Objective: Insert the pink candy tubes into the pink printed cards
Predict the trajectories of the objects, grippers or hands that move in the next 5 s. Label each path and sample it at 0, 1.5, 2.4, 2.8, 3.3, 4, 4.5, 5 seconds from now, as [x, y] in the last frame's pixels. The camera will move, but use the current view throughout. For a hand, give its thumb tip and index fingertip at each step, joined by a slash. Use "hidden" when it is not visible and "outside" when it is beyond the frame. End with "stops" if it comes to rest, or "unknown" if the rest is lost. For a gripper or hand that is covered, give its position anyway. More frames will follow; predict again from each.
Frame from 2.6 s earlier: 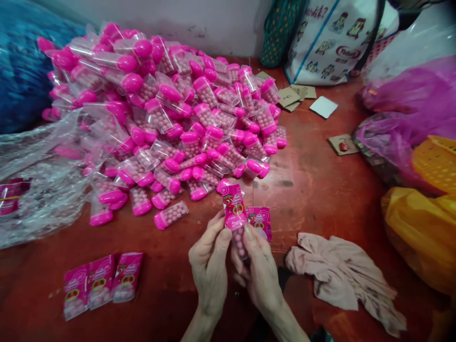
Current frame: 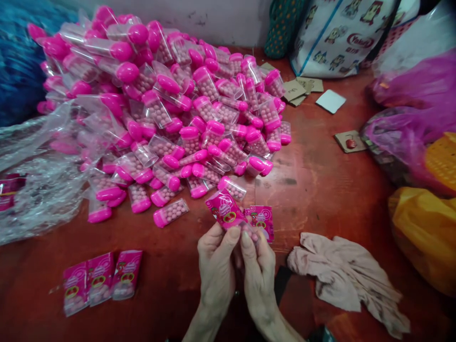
pink printed card sleeve: [225, 211] [240, 214] [126, 268] [138, 251] [129, 257] stops
pink candy tube: [244, 231] [248, 234] [118, 291] [123, 279] [128, 267] stops
pink printed card sleeve: [261, 221] [261, 221] [261, 221] [261, 221] [261, 224] [258, 229] [257, 244] [252, 242]
left hand: [238, 228]/[240, 224] [243, 230]/[250, 231] [131, 286]/[104, 266] [150, 263]/[155, 252] [183, 260]/[183, 248] [245, 245]/[254, 232] [255, 237]/[258, 237] [250, 236]/[252, 242]
right hand: [245, 236]/[240, 242] [245, 236]/[242, 254] [322, 259]/[312, 254] [269, 236]/[274, 234] [275, 231]/[272, 236] [298, 238]/[285, 232] [274, 249]/[266, 257] [256, 247]/[254, 265]

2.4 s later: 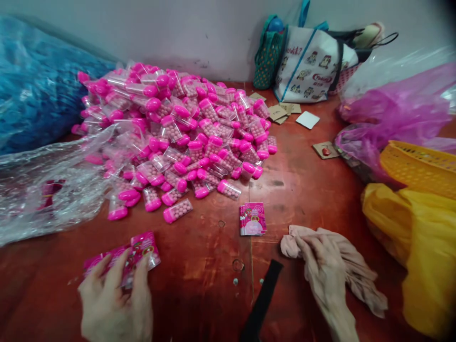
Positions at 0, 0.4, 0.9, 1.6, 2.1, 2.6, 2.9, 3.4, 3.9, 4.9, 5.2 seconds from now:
pink printed card sleeve: [144, 250] [151, 241] [144, 244] stops
pink candy tube: [138, 267] [140, 260] [143, 253] stops
pink printed card sleeve: [252, 219] [252, 219] [255, 218] [252, 221] [249, 227] [246, 226] [243, 227] [241, 232] [233, 227] [223, 218] [226, 219]
left hand: [148, 263]/[128, 245] [160, 251]/[164, 243] [190, 244]/[190, 232] [242, 236]/[249, 224] [248, 220]/[250, 220] [244, 220]/[245, 225] [245, 219]/[242, 225] [245, 218]/[242, 222] [233, 217]/[230, 223] [219, 211]/[220, 210] [221, 211]/[224, 211]
right hand: [306, 244]/[301, 244] [261, 224]/[266, 225] [266, 221]/[264, 229] [283, 223]/[274, 222] [263, 230]/[258, 238] [249, 231]/[248, 245] [248, 230]/[251, 247] [250, 228]/[252, 248] [243, 227]/[243, 234] [252, 227]/[249, 224] [240, 231]/[240, 222]

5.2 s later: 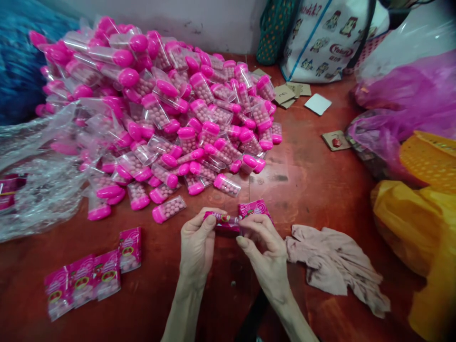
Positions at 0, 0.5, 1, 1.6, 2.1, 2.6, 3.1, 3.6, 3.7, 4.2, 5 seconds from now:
pink printed card sleeve: [223, 222] [230, 228] [206, 215] [208, 224] [202, 216] [198, 213] [202, 214] [206, 218] [206, 218] [206, 216] [205, 206]
pink candy tube: [227, 184] [227, 184] [227, 184] [227, 184] [227, 183] [235, 214] [230, 221] [230, 228] [230, 228] [233, 225] [229, 219]
left hand: [217, 215]/[221, 214] [226, 221]/[230, 222] [192, 209]/[193, 208] [204, 217]/[206, 211] [191, 210]/[189, 208] [186, 209]/[182, 209] [195, 209]/[196, 204] [198, 207]/[201, 203] [197, 207]/[201, 203] [197, 210]/[195, 208] [211, 210]/[208, 205]
right hand: [239, 237]/[239, 227] [234, 238]/[228, 238] [238, 196]/[237, 197] [220, 218]/[217, 214] [233, 187]/[233, 186] [238, 216]/[244, 221] [231, 220]/[232, 225] [236, 225]/[233, 225] [236, 224]/[234, 225] [236, 227]/[233, 217] [234, 222]/[230, 217]

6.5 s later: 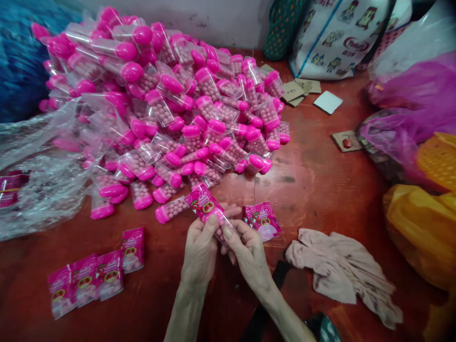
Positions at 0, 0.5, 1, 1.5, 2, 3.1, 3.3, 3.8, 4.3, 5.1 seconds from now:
pink printed card sleeve: [206, 206] [210, 204] [217, 203] [263, 217] [273, 226] [262, 223] [266, 220] [269, 226] [262, 226] [247, 224]
pink candy tube: [223, 228] [224, 228] [225, 231] [239, 240] [245, 249] [244, 242] [247, 237] [251, 242] [250, 246] [243, 251]
left hand: [219, 214]/[227, 207] [227, 218]/[235, 215] [227, 222]/[234, 224] [251, 246]/[249, 245] [255, 255]/[248, 253] [242, 237]/[242, 235] [246, 235]/[243, 232] [253, 240]/[248, 228] [241, 234]/[246, 232] [232, 241]/[235, 232]
right hand: [226, 228]/[218, 231] [229, 233]/[222, 232] [249, 227]/[244, 222] [256, 231]/[250, 230] [255, 251]/[251, 238] [254, 240]/[246, 251] [255, 238]/[249, 233] [248, 233]/[248, 241] [245, 235]/[242, 238] [240, 241]/[233, 244]

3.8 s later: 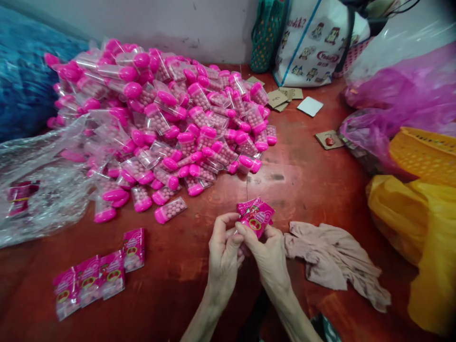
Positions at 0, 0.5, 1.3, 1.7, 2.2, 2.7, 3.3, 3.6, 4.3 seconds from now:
pink printed card sleeve: [257, 218] [252, 218] [238, 217] [232, 228] [212, 220] [215, 218] [220, 222] [215, 216] [226, 222]
pink candy tube: [242, 233] [241, 236] [235, 241] [233, 259] [225, 239] [230, 239] [233, 245] [227, 239] [234, 242]
left hand: [242, 229]/[239, 221] [232, 224]/[237, 224] [224, 232]/[228, 225] [226, 231]/[233, 233] [212, 219]/[223, 218] [224, 225]/[232, 223] [237, 233]/[242, 237] [221, 224]/[232, 220] [234, 228]/[244, 232]
right hand: [238, 224]/[240, 233] [236, 227]/[235, 231] [231, 231]/[226, 236] [231, 246]/[226, 252] [225, 248]/[218, 250] [230, 249]/[224, 237] [229, 251]/[222, 241] [223, 247]/[220, 250] [225, 243]/[224, 240]

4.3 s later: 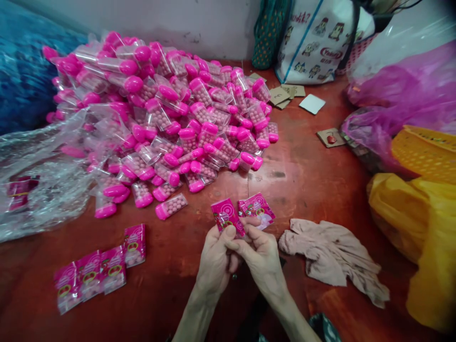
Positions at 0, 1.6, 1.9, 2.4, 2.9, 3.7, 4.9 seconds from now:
pink printed card sleeve: [227, 219] [221, 254] [221, 258] hidden hidden hidden hidden
pink candy tube: [235, 237] [226, 269] [226, 273] hidden hidden hidden hidden
pale pink cloth rag: [333, 254] [333, 254] [333, 254] [333, 254] [336, 254] [350, 261] [339, 260]
left hand: [235, 224]/[246, 228] [233, 268]/[244, 260] [233, 269]/[244, 263] unknown
right hand: [227, 239]/[226, 236] [219, 284]/[222, 288] [217, 284]/[221, 289] [306, 265]/[313, 242] [316, 252]/[311, 242] [310, 232]/[302, 228] unknown

